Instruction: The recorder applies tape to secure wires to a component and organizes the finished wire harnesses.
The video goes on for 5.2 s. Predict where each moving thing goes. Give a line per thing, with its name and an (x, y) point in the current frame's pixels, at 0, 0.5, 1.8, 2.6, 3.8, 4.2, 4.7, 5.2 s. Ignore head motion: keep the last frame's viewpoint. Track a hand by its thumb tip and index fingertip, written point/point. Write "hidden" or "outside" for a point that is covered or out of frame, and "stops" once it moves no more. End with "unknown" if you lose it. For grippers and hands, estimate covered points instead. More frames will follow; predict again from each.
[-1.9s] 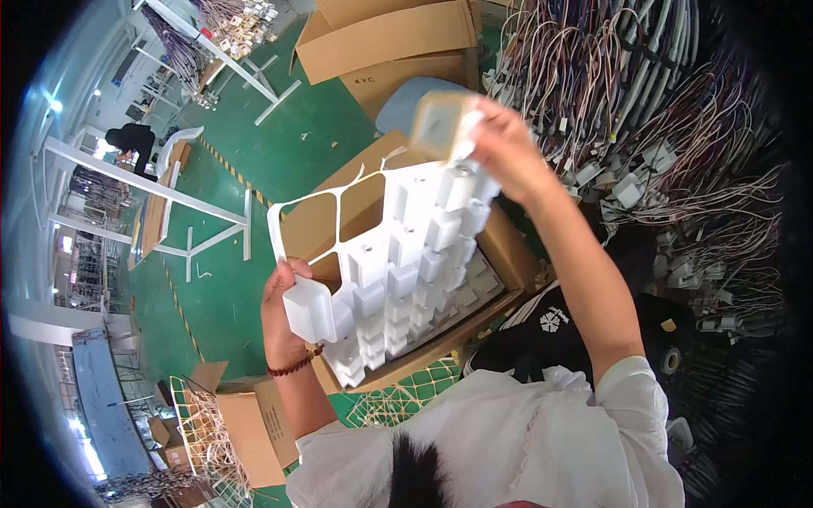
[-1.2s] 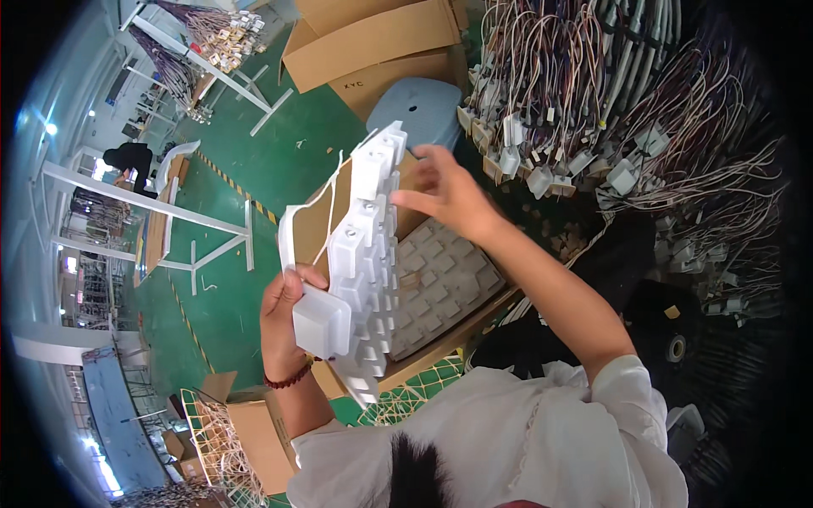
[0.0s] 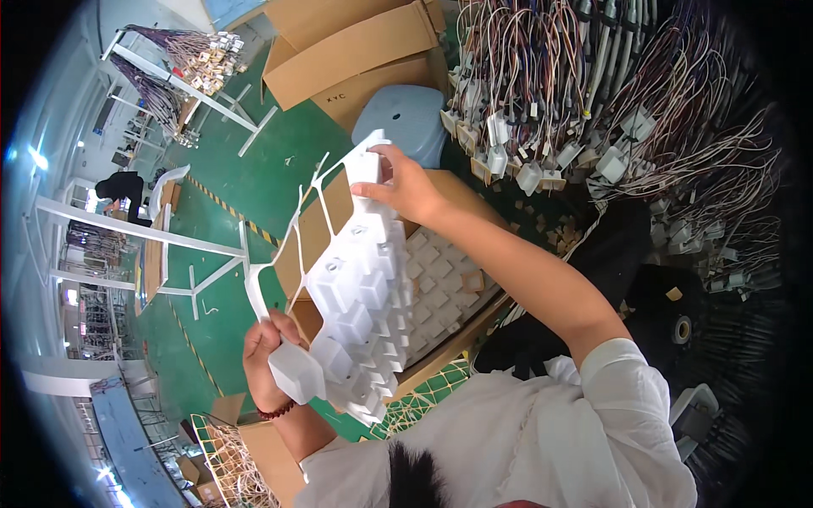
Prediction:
sheet of white plastic covers: (356, 282) (357, 264) (344, 275) (339, 227) (414, 218) (406, 218) (372, 254) (405, 219)
white cover with tan rim: (365, 170) (509, 115) hidden hidden hidden hidden hidden hidden
white cover with tan rim: hidden (418, 124) (532, 155) hidden hidden hidden hidden hidden
white cover with tan rim: (296, 372) (269, 368) (254, 339) (347, 253) hidden hidden hidden hidden
white cover with tan rim: hidden hidden hidden hidden (379, 263) (379, 275) (445, 236) hidden
white cover with tan rim: hidden hidden hidden hidden hidden hidden (354, 252) (378, 265)
left hand: (255, 318)/(280, 335) (229, 315)/(255, 328) (218, 294)/(237, 299) (302, 248)/(324, 228) (359, 233)/(362, 233) (367, 221)/(379, 225) (317, 228)/(335, 240) (366, 241)/(363, 252)
right hand: (354, 192)/(374, 156) (512, 104)/(485, 106) (545, 121)/(529, 137) (351, 286)/(350, 214) (382, 284)/(389, 246) (389, 298)/(388, 260) (439, 242)/(448, 195) (388, 287)/(385, 251)

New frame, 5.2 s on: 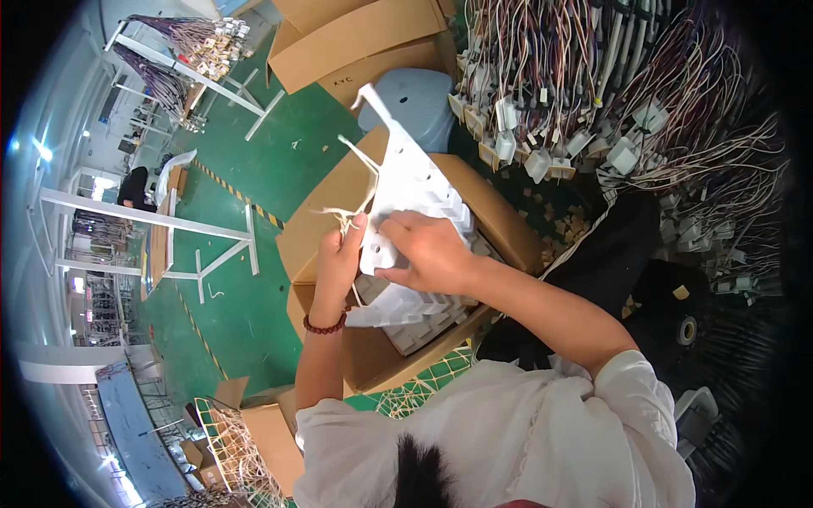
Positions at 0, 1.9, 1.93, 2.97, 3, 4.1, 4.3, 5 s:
sheet of white plastic covers: (409, 203) (362, 249) (363, 249) (339, 296) (342, 298) (356, 308) stops
white cover with tan rim: hidden hidden hidden (483, 218) (484, 221) (510, 240) (524, 246) (628, 255)
left hand: (368, 225)/(366, 236) (330, 258)/(346, 272) (330, 259)/(345, 273) (275, 266)/(289, 271) (270, 270)/(284, 275) (257, 343)/(225, 361) (276, 343)/(242, 336) (471, 260)/(469, 233)
right hand: (389, 273)/(387, 235) (397, 225)/(394, 168) (384, 227)/(378, 167) (475, 205)/(474, 213) (475, 210)/(475, 218) (523, 223)/(508, 232) (537, 229)/(517, 233) (648, 256)/(623, 241)

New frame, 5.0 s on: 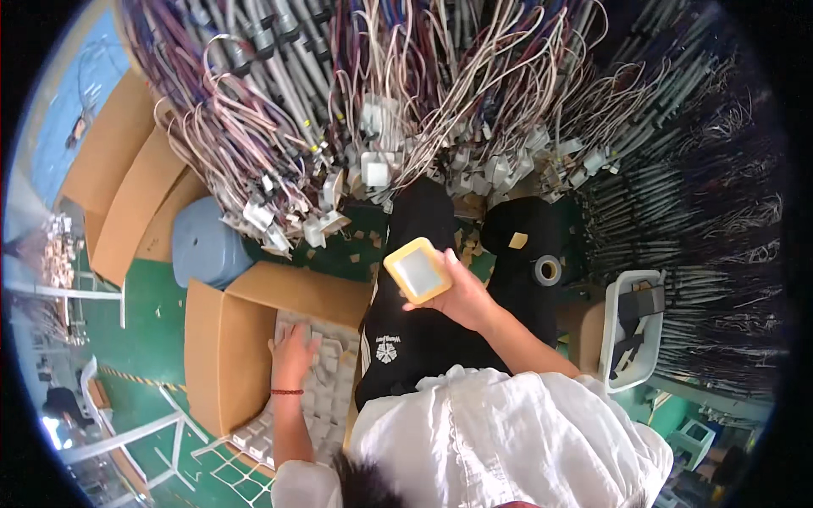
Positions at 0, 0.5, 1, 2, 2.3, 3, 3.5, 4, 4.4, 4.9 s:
white cover with tan rim: (418, 271) (405, 255) (420, 266) (452, 303) (471, 317) (479, 311) (484, 307) (491, 315) (483, 301) (469, 295)
white and red harness wires: hidden hidden (475, 116) (511, 195) (532, 227) (559, 242) (574, 238) (567, 243) (543, 237) (524, 242)
left hand: (317, 347)/(302, 327) (394, 248)/(403, 223) (424, 263)/(425, 232) (454, 294)/(463, 288) (474, 301)/(480, 298) (471, 307)/(483, 288) (476, 307)/(490, 284) (485, 314)/(483, 262) (484, 294)/(483, 285) (468, 295)/(465, 281)
right hand: (437, 257)/(407, 260) (445, 223)/(445, 198) (474, 119)/(480, 111) (500, 217)/(482, 209) (500, 273)/(490, 271) (521, 284)/(515, 280) (523, 293)/(522, 282) (514, 297)/(510, 290) (508, 276)/(492, 279) (496, 279)/(481, 284)

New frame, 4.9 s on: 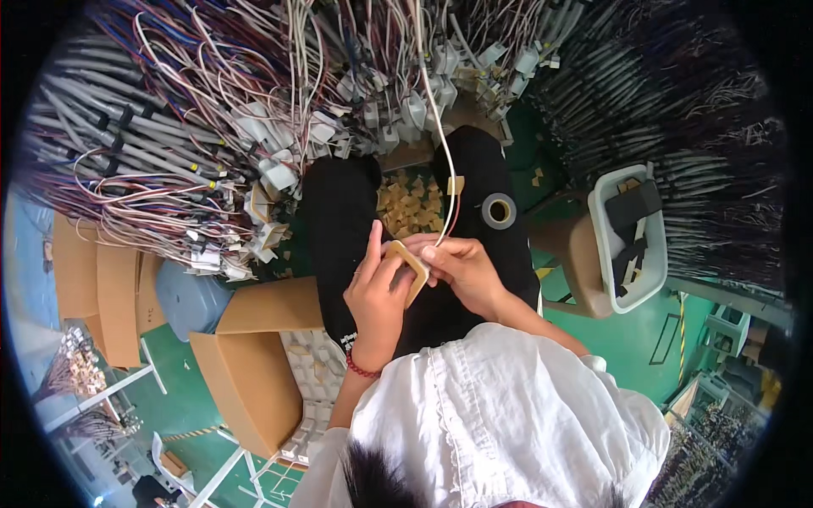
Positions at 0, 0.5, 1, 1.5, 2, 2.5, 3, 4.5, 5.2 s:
white cover with tan rim: (406, 272) (458, 195) (406, 134) (386, 143) (397, 145) (404, 146) (414, 149) (381, 167) (398, 187)
white and red harness wires: (452, 190) (437, 227) (427, 198) (426, 206) (432, 209) (433, 205) (437, 204) (378, 267) (403, 217)
left hand: (410, 269)/(400, 256) (399, 264)/(392, 260) (412, 271)/(419, 261) (420, 281)/(424, 274) (420, 287)/(421, 281) (338, 268)/(425, 231) (397, 279)/(418, 235) (361, 327)/(374, 270) (382, 269)/(377, 263)
right hand: (427, 248)/(414, 257) (454, 203)/(471, 152) (426, 244)/(412, 238) (424, 256)/(415, 253) (426, 272)/(421, 266) (419, 268)/(415, 268) (413, 275)/(412, 270) (393, 259)/(387, 254) (406, 280)/(412, 269)

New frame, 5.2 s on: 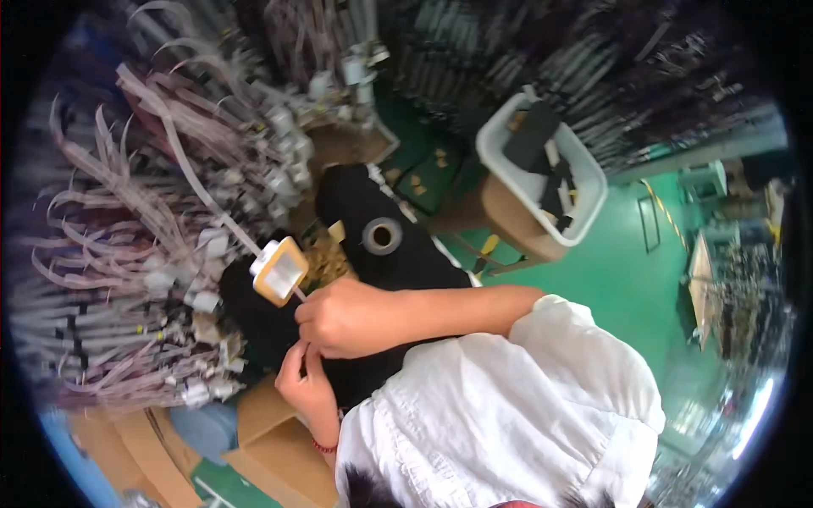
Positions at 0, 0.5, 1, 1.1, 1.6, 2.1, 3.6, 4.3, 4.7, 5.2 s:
white cover with tan rim: (280, 271) (281, 249) (279, 241) (277, 243) (275, 243) (289, 237) (286, 248) (287, 241) (282, 242) (280, 245)
black foam tape piece: hidden hidden hidden hidden (558, 195) (497, 198) (346, 288) (327, 306) (312, 294) (310, 299)
left hand: (308, 343)/(303, 339) (300, 321)/(311, 321) (300, 310)/(309, 305) (299, 312)/(309, 307) (298, 316)/(308, 310) (317, 305)/(328, 297) (325, 322)/(338, 313) (310, 320)/(322, 311) stops
right hand: (324, 347)/(324, 335) (480, 191)/(472, 176) (538, 202)/(555, 207) (544, 198)/(555, 202) (558, 199)/(559, 192) (503, 209)/(505, 191) (349, 293)/(353, 296) (331, 293)/(329, 290) (319, 280)/(319, 285) (318, 290)/(315, 294)

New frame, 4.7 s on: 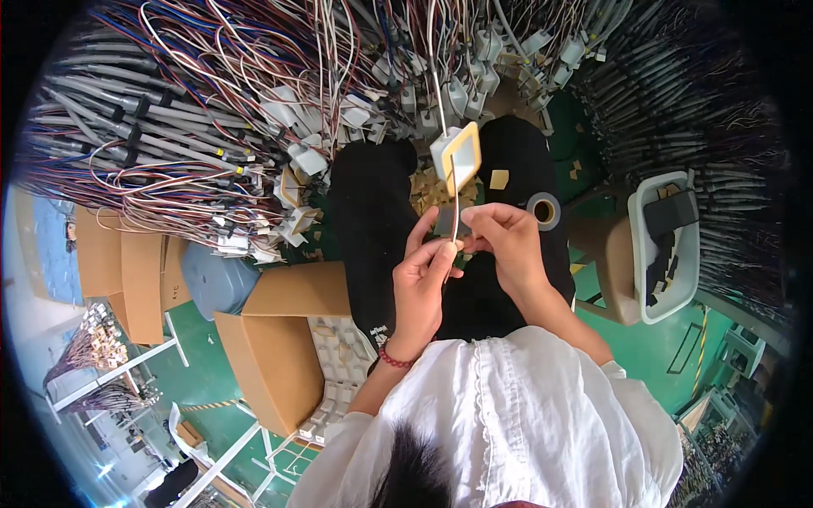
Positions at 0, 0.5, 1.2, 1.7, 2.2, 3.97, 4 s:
white cover with tan rim: (457, 156) (452, 157) (456, 166) (451, 167) (423, 200) (446, 292) (447, 294)
white and red harness wires: (456, 210) (449, 208) (467, 204) (465, 204) (450, 224) (505, 231) (507, 233)
black foam tape piece: (452, 222) (450, 227) (463, 233) (465, 236) (468, 256) hidden hidden
left hand: (448, 247)/(460, 240) (443, 245)/(453, 240) (459, 253)/(469, 252) (466, 253)/(465, 252) (394, 201)/(403, 135) (454, 278)/(447, 198) (452, 282)/(455, 202)
right hand: (470, 215)/(464, 219) (469, 224)/(458, 225) (483, 228)/(452, 226) (471, 230)/(455, 229) (473, 242)/(451, 252) (455, 266)/(447, 253) (456, 267)/(446, 254)

